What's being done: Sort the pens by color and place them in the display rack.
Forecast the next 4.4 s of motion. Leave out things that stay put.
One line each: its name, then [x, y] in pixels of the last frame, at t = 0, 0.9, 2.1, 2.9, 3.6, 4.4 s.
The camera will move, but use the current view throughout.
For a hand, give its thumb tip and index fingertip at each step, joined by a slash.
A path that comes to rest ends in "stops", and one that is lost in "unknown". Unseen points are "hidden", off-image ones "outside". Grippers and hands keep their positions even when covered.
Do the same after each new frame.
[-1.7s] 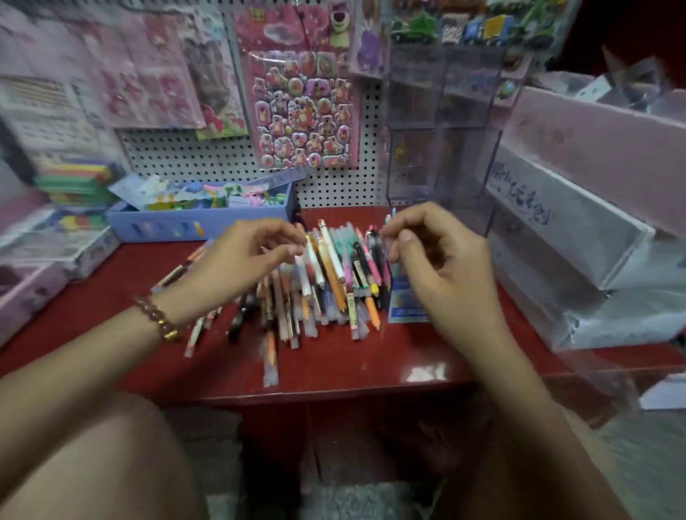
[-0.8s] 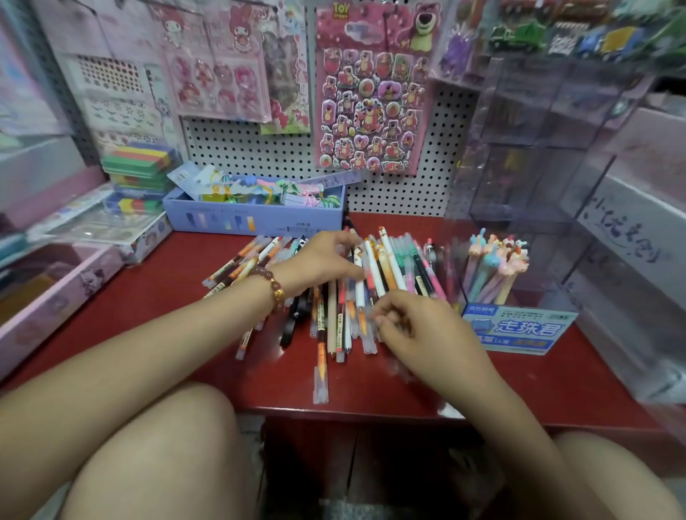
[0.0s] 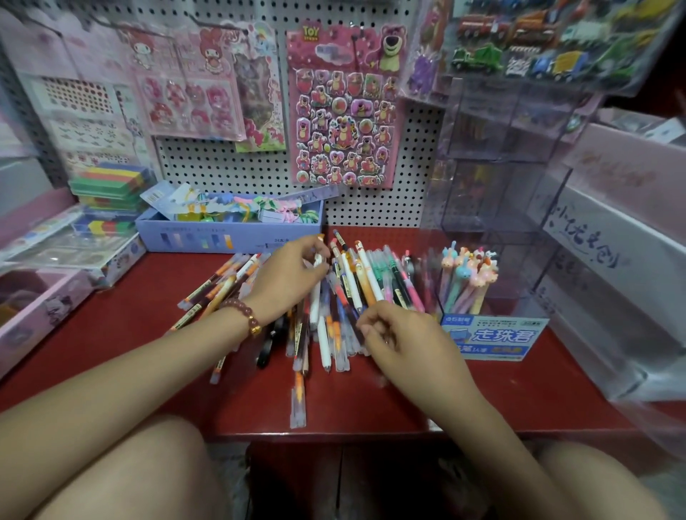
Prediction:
white pen with brown animal topper: [316, 289] [535, 261] [495, 291] [493, 282] [493, 288] [493, 288]
left hand: [328, 261]/[328, 258] [494, 285]/[500, 252] [491, 283]/[493, 235] [473, 287]/[436, 285] [357, 270]/[348, 286] [293, 290]/[302, 293]
right hand: [363, 324]/[357, 328] [513, 272]/[517, 270] [496, 269]/[505, 269] [475, 298]/[496, 260] [416, 322]/[414, 321] [351, 323]/[349, 307]

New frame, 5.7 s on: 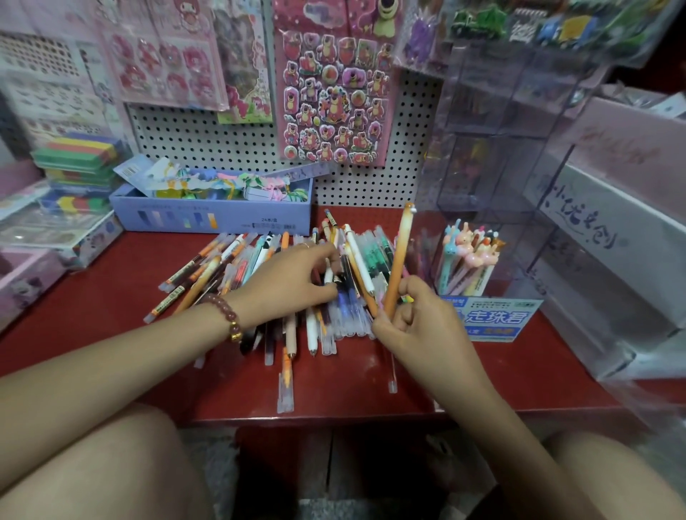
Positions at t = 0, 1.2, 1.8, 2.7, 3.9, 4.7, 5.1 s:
orange gradient animal pen: [399, 259] [460, 214] [630, 259] [540, 265] [541, 272] stops
white pen with yellow topper: [329, 270] [424, 222] [602, 252] [520, 265] [533, 263] stops
white chicken pen with red comb: [358, 258] [358, 258] [358, 258] [358, 258] [358, 258] [350, 255] [286, 241]
left hand: [335, 284]/[336, 269] [389, 267]/[424, 247] [463, 273]/[457, 270] [436, 265]/[434, 270] [319, 233]/[324, 251] [252, 257]/[257, 270] [289, 250]/[310, 241]
right hand: [373, 310]/[381, 310] [401, 252]/[396, 261] [640, 229]/[627, 257] [516, 260]/[552, 265] [463, 298]/[452, 295] [371, 274]/[379, 272] [303, 290]/[306, 293]

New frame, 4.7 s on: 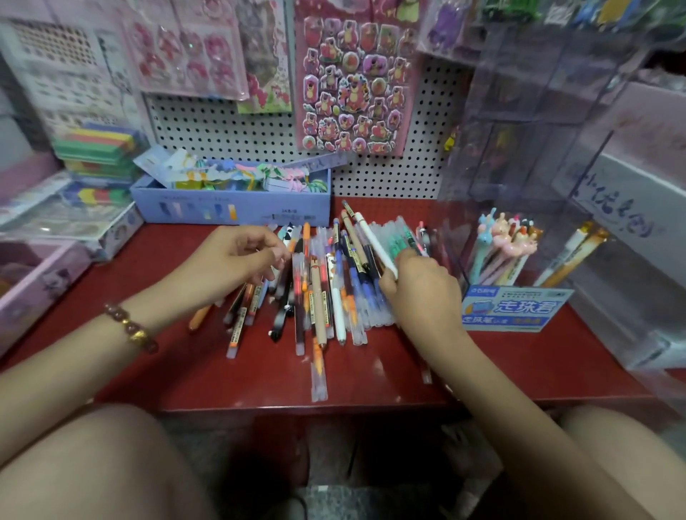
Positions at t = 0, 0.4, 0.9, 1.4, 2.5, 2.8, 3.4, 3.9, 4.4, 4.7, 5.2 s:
white chicken pen with red comb: [376, 246] [319, 231] [295, 227] [286, 225] [360, 227] [463, 201] [656, 220] [571, 251] [573, 251] [570, 252] [568, 259]
orange gradient animal pen: [378, 255] [378, 255] [378, 255] [370, 246] [374, 220] [476, 206] [656, 231] [588, 243] [587, 244] [584, 243] [579, 260]
left hand: [281, 248]/[288, 261] [322, 240]/[341, 231] [308, 218]/[324, 233] [299, 218]/[316, 230] [373, 228]/[398, 226] [455, 227]/[465, 244] [490, 238]/[491, 264] [485, 234]/[486, 265] [480, 229]/[483, 260] [481, 229]/[485, 260] [476, 224]/[480, 255]
right hand: [398, 264]/[405, 263] [335, 280]/[338, 283] [388, 274]/[392, 256] [367, 270]/[385, 252] [363, 254]/[361, 251] [499, 223]/[495, 202] [685, 196]/[656, 216] [568, 230]/[593, 235] [578, 228]/[600, 225] [581, 218]/[593, 231] [558, 246]/[614, 227]

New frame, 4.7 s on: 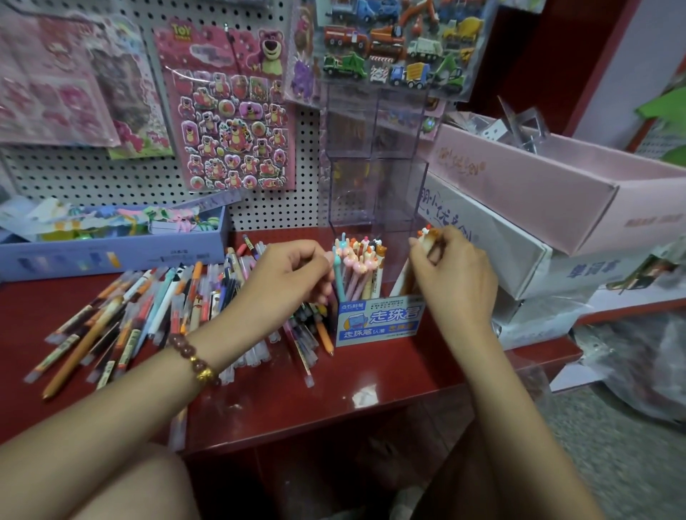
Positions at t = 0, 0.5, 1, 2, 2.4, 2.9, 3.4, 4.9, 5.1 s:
orange gradient animal pen: [423, 254] [424, 269] stops
beige animal pen: hidden hidden hidden hidden hidden hidden [221, 277] [243, 280] [234, 289]
left hand: [329, 252]/[331, 280] [322, 249]/[325, 276] [314, 250]/[316, 279] [281, 254]/[284, 279] [208, 270]/[208, 291] [186, 335]/[197, 313] [168, 324]/[185, 309] [199, 329]/[226, 310] [195, 327]/[217, 318]
right hand: [415, 234]/[428, 243] [407, 259]/[443, 238] [397, 261]/[434, 260] [408, 265]/[447, 245] [359, 274]/[354, 262] [251, 322]/[240, 306] [212, 343]/[215, 338] [265, 293]/[254, 292] [262, 303]/[247, 302]

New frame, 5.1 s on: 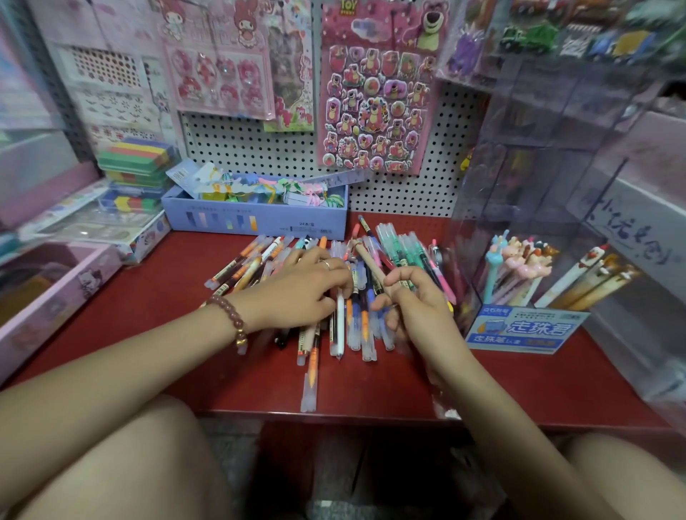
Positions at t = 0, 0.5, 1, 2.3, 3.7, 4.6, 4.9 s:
beige animal pen: [374, 270] [389, 274] [381, 277] [485, 225] outside [604, 283] [588, 285]
white pen with brown spots: [340, 316] [333, 301] [341, 290] [434, 235] outside [586, 284] [579, 282]
left hand: [326, 299]/[346, 294] [310, 295]/[332, 296] [308, 268]/[346, 275] [377, 291]/[416, 249] [544, 331]/[565, 313] [495, 287]/[480, 303] [490, 282]/[480, 302]
right hand: [395, 289]/[385, 286] [405, 305]/[384, 303] [373, 299]/[360, 308] [463, 275]/[456, 255] outside [585, 257]/[627, 230] [553, 276]/[598, 281]

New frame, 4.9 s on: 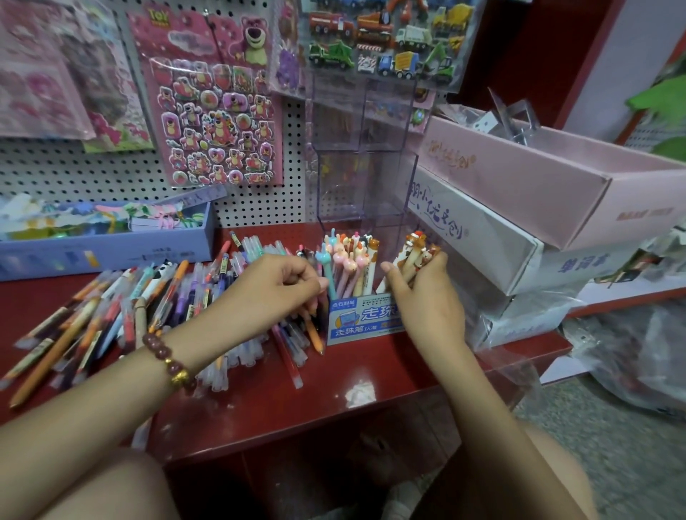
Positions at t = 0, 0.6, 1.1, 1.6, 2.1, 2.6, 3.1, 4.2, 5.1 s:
black animal pen: hidden hidden [317, 304] [317, 304] [317, 304] [290, 298] [268, 310] [268, 311] [393, 253]
left hand: [325, 279]/[319, 300] [310, 298]/[323, 272] [319, 314]/[342, 266] [300, 322]/[302, 285] [248, 316]/[269, 282] [251, 306]/[269, 292] [259, 302]/[277, 290] [257, 302]/[272, 303] [386, 289]/[385, 294]
right hand: [386, 263]/[424, 260] [388, 265]/[420, 267] [396, 271]/[428, 273] [331, 317]/[331, 324] [322, 343]/[316, 318] [317, 332]/[309, 313] [306, 334]/[303, 314] [322, 324]/[313, 302] [409, 237]/[398, 237]

